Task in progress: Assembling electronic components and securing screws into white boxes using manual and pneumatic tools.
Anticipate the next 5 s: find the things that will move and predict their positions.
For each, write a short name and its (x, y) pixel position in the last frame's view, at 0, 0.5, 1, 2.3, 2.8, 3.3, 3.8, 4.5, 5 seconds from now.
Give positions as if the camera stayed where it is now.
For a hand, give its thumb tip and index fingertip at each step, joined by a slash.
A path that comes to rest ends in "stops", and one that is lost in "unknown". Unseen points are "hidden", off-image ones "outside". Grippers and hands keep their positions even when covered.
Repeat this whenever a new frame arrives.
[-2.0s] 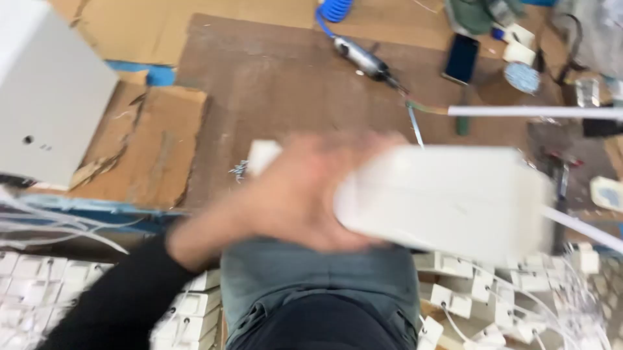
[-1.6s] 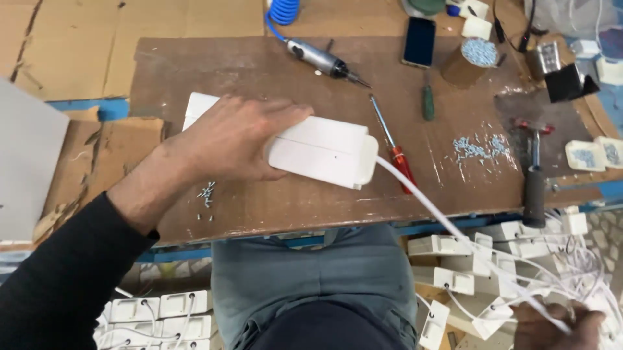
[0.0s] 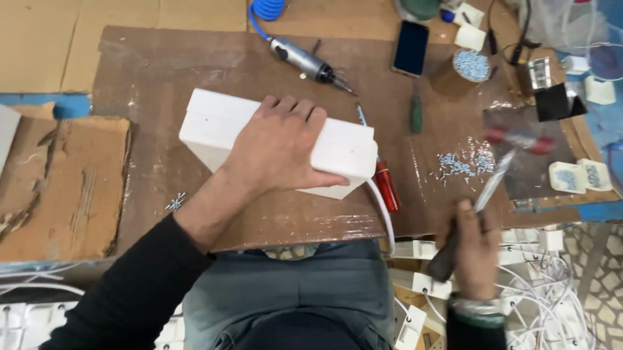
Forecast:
red-headed mallet with black grip: (482, 202) (385, 225) (387, 216) (402, 161) stops
left hand: (342, 184)/(308, 126) (338, 185)/(305, 126) (338, 186)/(308, 128) (338, 183)/(303, 123) (331, 168)/(305, 117) (224, 241)/(212, 230) (282, 257)/(275, 247) (292, 257)/(286, 249) (317, 249)/(323, 233)
right hand: (459, 206)/(455, 213) (371, 226)/(367, 237) (375, 219)/(370, 230) (370, 155)/(366, 152) (426, 165)/(429, 162) (434, 169)/(442, 165) (432, 178)/(437, 172) (431, 171)/(424, 163) (357, 222)/(360, 210)

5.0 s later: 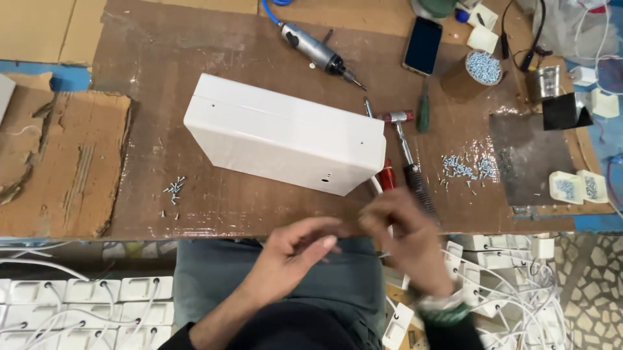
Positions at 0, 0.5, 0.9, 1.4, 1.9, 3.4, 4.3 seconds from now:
red-handled screwdriver: (385, 165) (385, 165) (433, 150) (422, 211) (415, 208) (425, 119) (404, 51)
silver pneumatic screwdriver with blue coiled hose: (316, 52) (316, 52) (316, 52) (316, 52) (316, 52) (316, 52) outside
small silver screw: hidden (327, 239) (311, 207) (290, 179) (286, 179) (301, 224) (321, 175)
left hand: (330, 243)/(337, 227) (321, 244)/(328, 239) (306, 216)/(309, 208) (280, 187)/(284, 177) (279, 186)/(281, 178) (295, 231)/(301, 221) (318, 186)/(319, 173)
right hand: (370, 218)/(374, 207) (381, 204)/(387, 190) (449, 176)/(446, 167) (465, 229)/(471, 208) (457, 225)/(461, 205) (424, 131)/(438, 121) outside

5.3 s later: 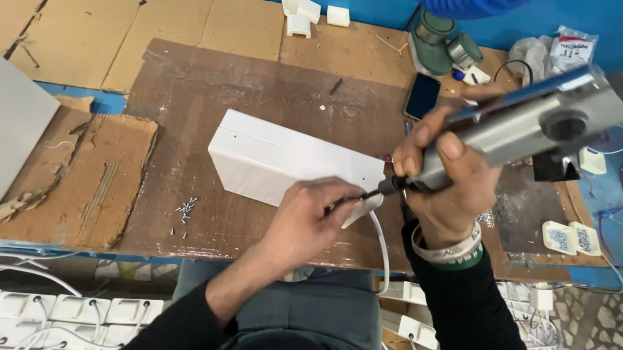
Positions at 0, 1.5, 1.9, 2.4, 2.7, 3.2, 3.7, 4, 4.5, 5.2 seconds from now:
white metal box with power cord: (295, 167) (291, 163) (294, 162) (291, 161) (291, 158) (291, 158) (290, 157) (290, 157) (283, 160) (267, 173)
silver pneumatic screwdriver with blue coiled hose: (506, 131) (447, 102) (456, 110) (464, 111) (471, 116) (480, 118) (473, 121) (469, 121) (447, 111) (440, 131)
small silver screw: (359, 198) (369, 178) (368, 180) (367, 180) (366, 178) (366, 178) (365, 178) (365, 178) hidden hidden
left hand: (356, 206)/(363, 196) (365, 188)/(368, 177) (359, 187)/(368, 175) (352, 184)/(365, 174) (352, 181)/(366, 173) (351, 183)/(366, 172) (350, 181)/(366, 173) (353, 186)/(367, 174) (342, 176)/(360, 165) (203, 189)/(202, 187)
right hand: (449, 137)/(468, 98) (381, 130)/(393, 107) (388, 136)/(400, 114) (391, 137)/(405, 120) (395, 138)/(409, 121) (409, 137)/(409, 121) (401, 144)/(405, 121) (397, 145)/(401, 125) (385, 131)/(394, 108) (472, 99)/(459, 104)

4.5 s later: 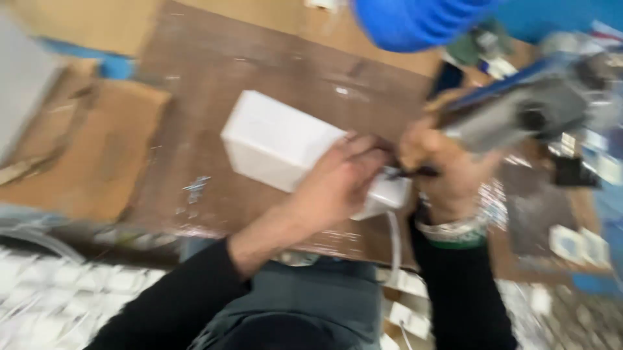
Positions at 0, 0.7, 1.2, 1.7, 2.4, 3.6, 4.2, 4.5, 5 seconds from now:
white metal box with power cord: (310, 154) (295, 171) (295, 171) (295, 171) (311, 167) (316, 157) (311, 151) stops
silver pneumatic screwdriver with blue coiled hose: (506, 117) (467, 141) (378, 121) (308, 115) outside outside outside outside outside
small silver screw: hidden hidden (229, 171) (244, 181) (246, 118) (220, 110) (204, 103) stops
left hand: (368, 174)/(390, 165) (209, 171)/(209, 168) (231, 176)/(226, 171) (255, 184)/(263, 169) (278, 123)/(258, 67) (278, 117)/(253, 67) stops
right hand: (432, 133)/(443, 107) (521, 102)/(505, 105) (406, 65)/(405, 44) (329, 73)/(348, 45) (308, 1)/outside (286, 39)/(289, 1) (259, 37)/outside (261, 37)/(270, 8) (259, 39)/(270, 13)

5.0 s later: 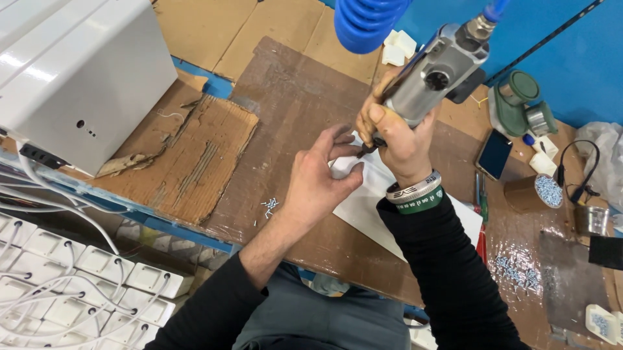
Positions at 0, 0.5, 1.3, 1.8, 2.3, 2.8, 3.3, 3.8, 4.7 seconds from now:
white metal box with power cord: (391, 199) (391, 199) (392, 199) (401, 214) (373, 239) (350, 259) (392, 204) (392, 213) (393, 216)
silver pneumatic screwdriver with blue coiled hose: (426, 84) (434, 82) (436, 80) (551, 112) (452, 190) (468, 184) stops
small silver screw: (358, 157) (360, 155) (364, 157) (403, 208) (403, 208) hidden hidden hidden hidden
left hand: (361, 168)/(346, 124) (361, 167)/(348, 124) (361, 166)/(349, 123) (352, 180)/(359, 140) (316, 215)/(325, 168) (275, 208)/(287, 219) (318, 215)/(330, 155) (328, 220)/(348, 165) (413, 253)/(404, 182)
right hand: (375, 109)/(385, 91) (381, 107)/(389, 80) (382, 105)/(390, 84) (513, 116)/(520, 106) (443, 199)/(456, 181) (437, 266)/(415, 269) (431, 267)/(462, 220) (426, 262)/(462, 227) (428, 255)/(475, 222)

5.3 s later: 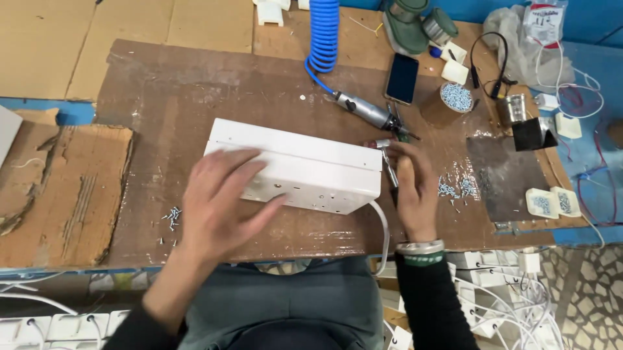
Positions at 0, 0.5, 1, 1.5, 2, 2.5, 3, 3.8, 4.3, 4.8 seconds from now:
silver pneumatic screwdriver with blue coiled hose: (370, 113) (363, 111) (373, 128) (400, 172) (422, 215) (426, 227) (451, 212) (459, 204) (464, 195) (456, 95)
small silver screw: hidden hidden hidden hidden (305, 235) (309, 231) (334, 234) (338, 230) (342, 216) (360, 163)
left hand: (283, 202)/(262, 163) (125, 245)/(112, 234) (145, 249)/(142, 251) (170, 251)/(168, 240) (292, 237)/(302, 230) (302, 237)/(310, 227) (331, 244)/(333, 228) (334, 237)/(333, 206) (344, 219)/(333, 188) (355, 188)/(355, 140)
right hand: (394, 164)/(394, 142) (359, 133)/(382, 125) unknown

